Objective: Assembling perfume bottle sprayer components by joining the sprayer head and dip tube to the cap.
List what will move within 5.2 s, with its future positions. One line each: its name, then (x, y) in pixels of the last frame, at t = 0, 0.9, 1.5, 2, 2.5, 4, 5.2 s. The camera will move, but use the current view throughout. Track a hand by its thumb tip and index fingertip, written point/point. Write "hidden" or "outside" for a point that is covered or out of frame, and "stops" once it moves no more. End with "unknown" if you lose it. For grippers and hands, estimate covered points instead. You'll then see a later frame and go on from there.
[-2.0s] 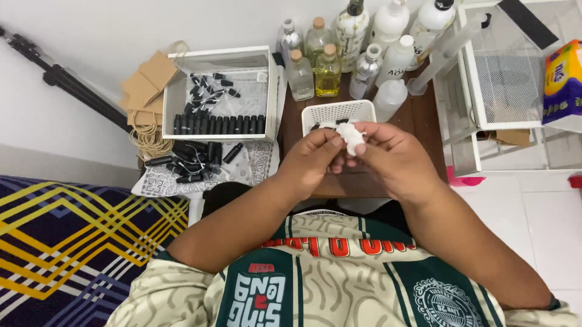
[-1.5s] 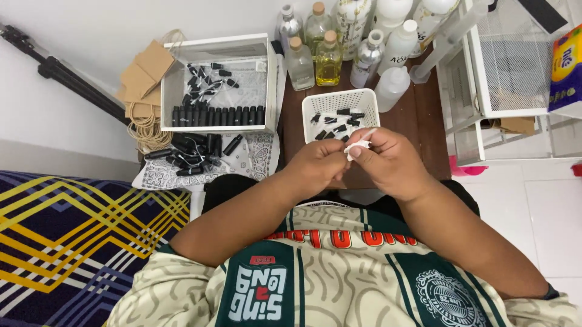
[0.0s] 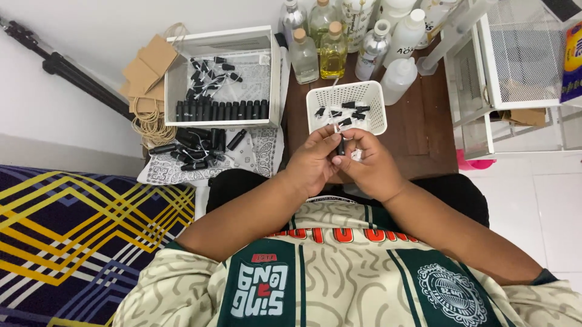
crumpled white tissue: (356, 154) (354, 155) (357, 154) (355, 155) (356, 156) (350, 165) (402, 139)
black sprayer head with dip tube: (340, 145) (340, 146) (344, 148) (345, 149) (345, 150) (347, 154) (396, 119)
left hand: (338, 135)/(337, 133) (334, 137)/(331, 147) (339, 138)/(336, 144) (341, 140)/(338, 138) (339, 146)/(347, 132) (333, 139)/(331, 141) (274, 158)/(272, 150)
right hand: (336, 159)/(344, 134) (335, 156)/(341, 143) (339, 161)/(348, 136) (338, 158)/(339, 135) (337, 159)/(339, 138) (348, 159)/(338, 148) (404, 116)/(403, 122)

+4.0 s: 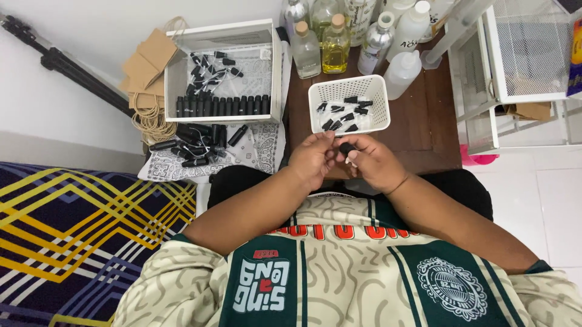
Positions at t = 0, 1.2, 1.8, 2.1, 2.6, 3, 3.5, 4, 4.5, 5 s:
crumpled white tissue: (350, 160) (402, 134) (395, 127) (376, 127) (381, 119) (342, 152) (333, 153) (330, 169) (340, 144) (322, 174)
black sprayer head with dip tube: (346, 149) (396, 113) (348, 98) stops
slim black perfume bottle: (237, 135) (237, 135) (241, 134) (250, 142) (251, 140) (306, 137) (327, 155) (329, 152) (325, 157) (321, 153)
left hand: (332, 134)/(331, 136) (273, 154)/(272, 146) (244, 139)/(241, 137) (255, 145)/(246, 136) (246, 128)/(254, 128) (301, 127)/(316, 118) (320, 143)/(330, 140) (319, 140)/(326, 140) (319, 139)/(325, 148) (313, 139)/(322, 142)
right hand: (347, 154)/(338, 143) (404, 111)/(403, 116) (389, 137)/(401, 116) (373, 130)/(374, 120) (374, 124)/(381, 108) (338, 162)/(345, 148) (334, 157)/(335, 152) (332, 168)/(334, 162) (339, 153)/(339, 150) (325, 173)/(326, 168)

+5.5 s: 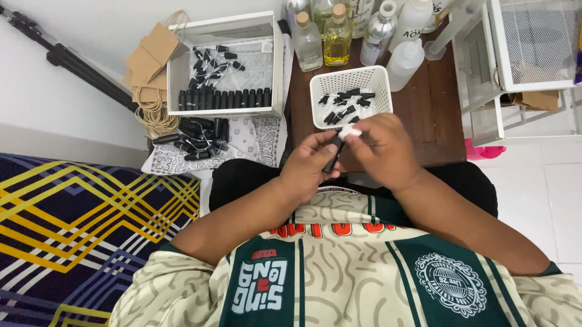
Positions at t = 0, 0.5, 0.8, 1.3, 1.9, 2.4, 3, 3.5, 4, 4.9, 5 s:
crumpled white tissue: (349, 133) (354, 135) (339, 158) (349, 149) (337, 164) (346, 141) (419, 135) (409, 134) (405, 134) (410, 131) (410, 131)
slim black perfume bottle: (334, 153) (334, 152) (332, 153) (332, 154) (332, 151) (334, 156) (228, 111) (211, 97) hidden hidden hidden
left hand: (334, 144)/(335, 136) (328, 140)/(335, 139) (329, 141)/(336, 138) (328, 139)/(335, 141) (330, 139)/(334, 138) (330, 144)/(336, 141) (230, 106)/(228, 104) (217, 104)/(207, 97) (216, 110)/(211, 107) (208, 149)/(203, 144) (221, 156)/(215, 143)
right hand: (347, 141)/(352, 134) (349, 142)/(353, 136) (339, 158)/(341, 153) (349, 153)/(351, 147) (341, 163)/(338, 156) (348, 146)/(348, 137) (418, 132)/(419, 139) (407, 138)/(414, 134) (391, 140)/(412, 119) (394, 145)/(414, 119) (395, 145)/(415, 118)

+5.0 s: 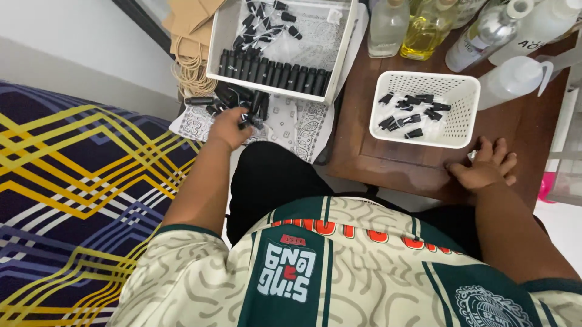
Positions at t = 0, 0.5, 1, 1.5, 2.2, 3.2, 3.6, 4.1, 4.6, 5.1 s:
crumpled white tissue: (472, 155) (472, 155) (472, 155) (477, 153) (438, 181) (472, 186) (505, 176) (414, 197) (417, 208) (410, 213)
black sprayer head with dip tube: hidden hidden (232, 93) (276, 88) (385, 194) (403, 217) (382, 206) (387, 178) (393, 189) (387, 189)
left hand: (251, 129)/(247, 112) (261, 124)/(259, 112) (236, 96)/(235, 87) (280, 91)/(262, 92) (398, 167)/(397, 168) (406, 218)/(407, 224) (393, 188)/(403, 188) (382, 170)/(388, 165) (389, 187)/(403, 180) (379, 184)/(391, 181)
right hand: (447, 167)/(482, 140) (447, 167)/(483, 140) (453, 172)/(479, 141) (475, 160)/(480, 141) (435, 181)/(437, 165) (469, 171)/(455, 174) (499, 165)/(486, 165) (390, 200)/(391, 177) (394, 201)/(399, 203) (388, 206)/(398, 203)

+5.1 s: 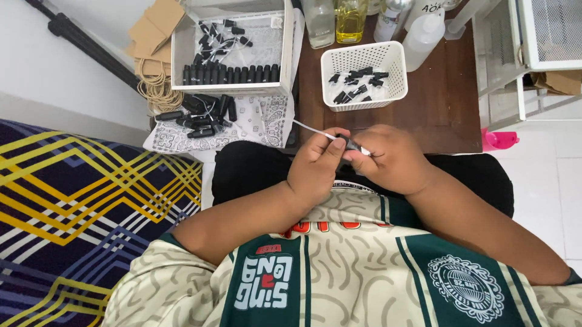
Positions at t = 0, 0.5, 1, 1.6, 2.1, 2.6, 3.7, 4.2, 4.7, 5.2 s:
crumpled white tissue: (365, 151) (388, 143) (377, 142) (365, 140) (365, 145) (358, 145) (355, 153) (359, 147) (361, 150) (358, 153)
black sprayer head with dip tube: (344, 141) (297, 126) (336, 148) (320, 140) (322, 143) (323, 145) (322, 155) (319, 142) (321, 143) (324, 147)
small clear plastic cap: (354, 146) (374, 134) (353, 146) (343, 141) (345, 145) (345, 146) (346, 153) (350, 145) (351, 147) (348, 150)
left hand: (336, 139)/(346, 134) (284, 114)/(302, 121) (347, 143)/(343, 138) (345, 144)/(328, 135) (348, 148)/(330, 140) (349, 152)/(330, 141) (350, 160)/(333, 157) (344, 143)/(328, 140) (344, 145)/(329, 140) (347, 151)/(331, 141)
right hand: (347, 152)/(356, 152) (367, 145)/(373, 128) (354, 154)/(343, 127) (364, 146)/(360, 136) (357, 150)/(362, 139) (362, 149)/(362, 139) (359, 157)/(361, 154) (360, 149)/(364, 146) (362, 152)/(367, 151) (361, 155)/(365, 152)

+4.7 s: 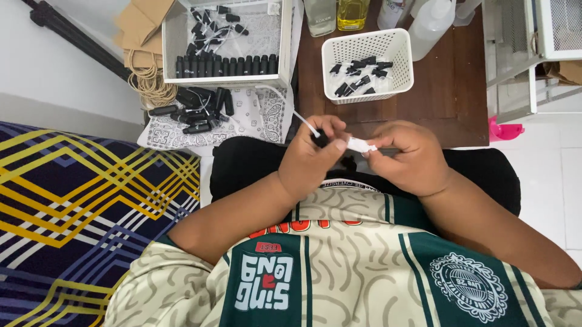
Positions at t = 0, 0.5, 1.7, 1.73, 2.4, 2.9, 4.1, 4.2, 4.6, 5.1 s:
crumpled white tissue: (363, 146) (360, 149) (422, 97) (426, 94) (396, 136) (391, 139) (394, 142) (394, 142) (393, 143) (395, 134)
black sprayer head with dip tube: (321, 139) (324, 144) (302, 116) (300, 113) (321, 72) (307, 82) (304, 86) (304, 87) (304, 88) (317, 89)
small clear plastic cap: (353, 144) (350, 146) (333, 120) (332, 117) hidden hidden hidden hidden hidden hidden
left hand: (345, 141)/(330, 136) (349, 147)/(332, 137) (330, 117)/(312, 111) (327, 111)/(310, 109) (315, 52)/(327, 63) (293, 60)/(316, 66) (290, 80)/(316, 75) (289, 80)/(317, 76) (290, 82)/(318, 78) (299, 92)/(330, 77)
right hand: (364, 149)/(369, 147) (363, 151)/(367, 149) (424, 105)/(428, 108) (430, 102)/(433, 107) (401, 135)/(405, 133) (396, 139)/(399, 136) (398, 141)/(401, 138) (398, 141)/(400, 138) (397, 142)/(400, 139) (401, 135)/(404, 131)

